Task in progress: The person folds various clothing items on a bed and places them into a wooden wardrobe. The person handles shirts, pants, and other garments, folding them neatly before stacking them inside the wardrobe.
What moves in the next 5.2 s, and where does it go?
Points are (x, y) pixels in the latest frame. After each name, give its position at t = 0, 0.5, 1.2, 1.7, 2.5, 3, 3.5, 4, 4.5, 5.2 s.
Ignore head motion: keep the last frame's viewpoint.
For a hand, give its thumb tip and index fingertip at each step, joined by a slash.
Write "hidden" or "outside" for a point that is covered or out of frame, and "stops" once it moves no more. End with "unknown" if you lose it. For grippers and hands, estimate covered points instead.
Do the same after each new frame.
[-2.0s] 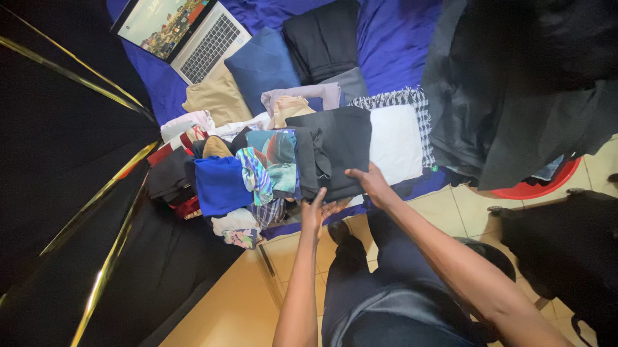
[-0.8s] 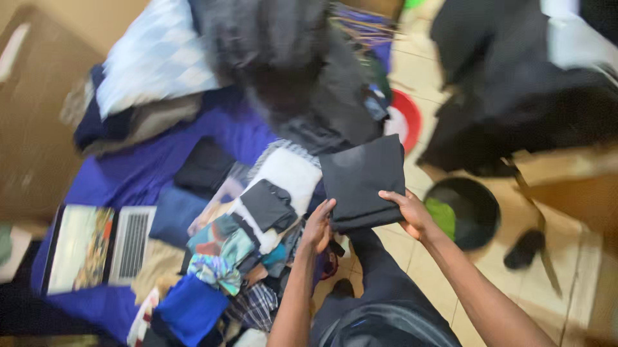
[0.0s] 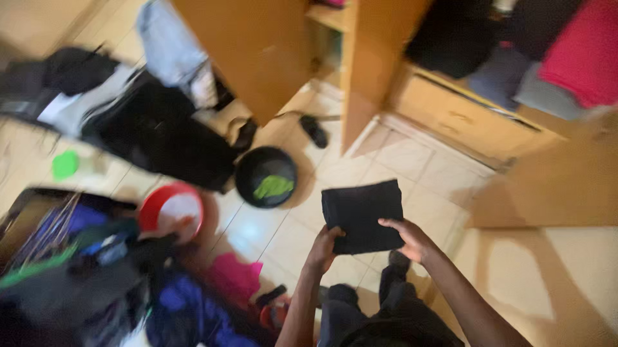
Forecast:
folded black garment: (363, 218) (438, 189) (465, 155) (457, 140) (487, 45) (491, 50) (499, 41) stops
left hand: (341, 231)/(344, 224) (476, 190)/(472, 179) (536, 81)/(527, 86) (528, 54)/(514, 64) outside outside (450, 100)/(439, 98) (424, 228)/(412, 203) outside outside
right hand: (381, 221)/(374, 217) (542, 179)/(521, 181) (575, 96)/(553, 107) (571, 64)/(552, 68) outside/(569, 4) outside (477, 91)/(471, 89) (425, 65)/(412, 95) (380, 192)/(384, 227) (285, 292)/(299, 318)

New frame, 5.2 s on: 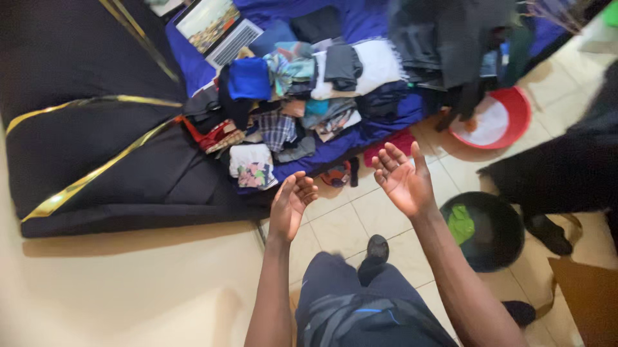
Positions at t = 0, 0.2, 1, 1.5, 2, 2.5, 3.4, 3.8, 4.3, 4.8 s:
folded royal blue garment: (249, 78) (249, 78) (268, 49) (271, 61) (268, 54) (319, 71) (370, 270) outside outside outside
left hand: (290, 178)/(302, 174) (276, 155)/(287, 151) (257, 57)/(253, 58) (271, 65)/(263, 68) (269, 56)/(264, 58) (320, 74)/(326, 68) (384, 268)/(387, 264) outside outside outside
right hand: (417, 142)/(391, 145) (378, 109)/(357, 116) (282, 64)/(293, 60) (278, 66)/(283, 70) (279, 57)/(280, 63) (344, 61)/(324, 65) (378, 283)/(385, 279) outside outside outside

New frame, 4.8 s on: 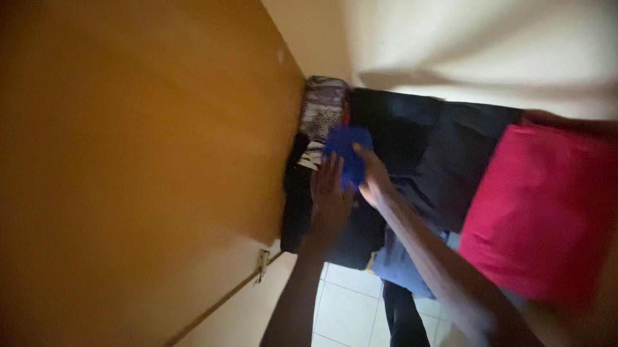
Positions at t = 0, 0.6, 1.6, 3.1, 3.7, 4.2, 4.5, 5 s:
folded royal blue garment: (348, 154) (318, 135) stops
left hand: (349, 183)/(339, 159) (328, 287)/(325, 279) outside outside outside outside outside outside
right hand: (358, 149)/(350, 149) (300, 170)/(296, 162) outside outside outside outside outside outside

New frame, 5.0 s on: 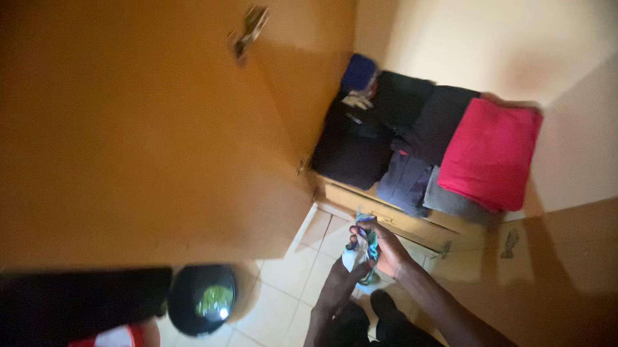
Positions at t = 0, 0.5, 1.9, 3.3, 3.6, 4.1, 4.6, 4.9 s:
turquoise patterned cloth with strings: (361, 251) (389, 219) (413, 125) stops
left hand: (369, 265)/(366, 251) (402, 215)/(387, 208) (360, 244)/(350, 242) outside outside outside outside outside
right hand: (363, 222)/(357, 220) (402, 193)/(392, 197) (342, 180)/(340, 175) outside outside outside outside outside

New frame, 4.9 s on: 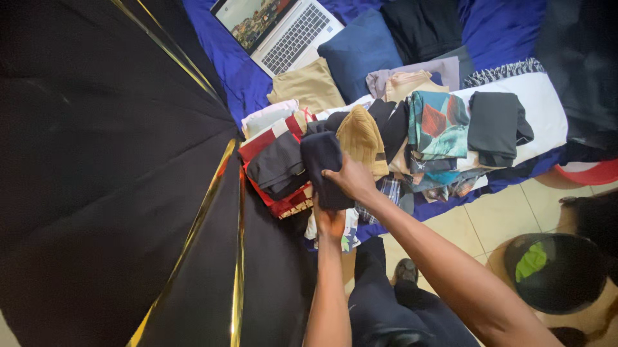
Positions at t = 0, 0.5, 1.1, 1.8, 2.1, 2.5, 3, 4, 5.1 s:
folded dark navy garment: (326, 170) (370, 208) outside outside outside outside outside outside hidden
left hand: (316, 192)/(323, 180) (378, 247)/(364, 217) outside outside outside outside outside outside outside
right hand: (323, 173)/(342, 157) (428, 247)/(405, 233) outside outside outside outside outside outside outside

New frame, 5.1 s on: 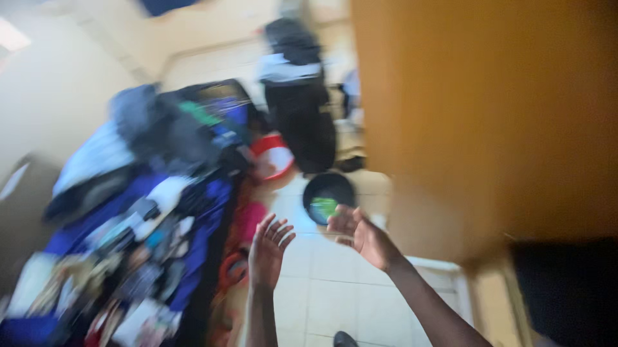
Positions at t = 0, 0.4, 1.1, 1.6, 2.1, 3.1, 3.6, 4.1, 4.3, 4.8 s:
tan beanie with brown stripe: (103, 299) (103, 299) (103, 299) (103, 299) (103, 299) (145, 260) (270, 296) outside outside outside
left hand: (262, 231)/(278, 219) outside (126, 328)/(137, 315) (97, 336)/(106, 325) (92, 318)/(99, 315) (138, 265)/(150, 253) (259, 283)/(275, 284) outside outside outside
right hand: (364, 212)/(341, 213) (222, 250)/(205, 268) (158, 239)/(152, 254) (120, 267)/(123, 279) (81, 291)/(92, 287) (139, 257)/(153, 252) (266, 300)/(290, 287) outside outside outside

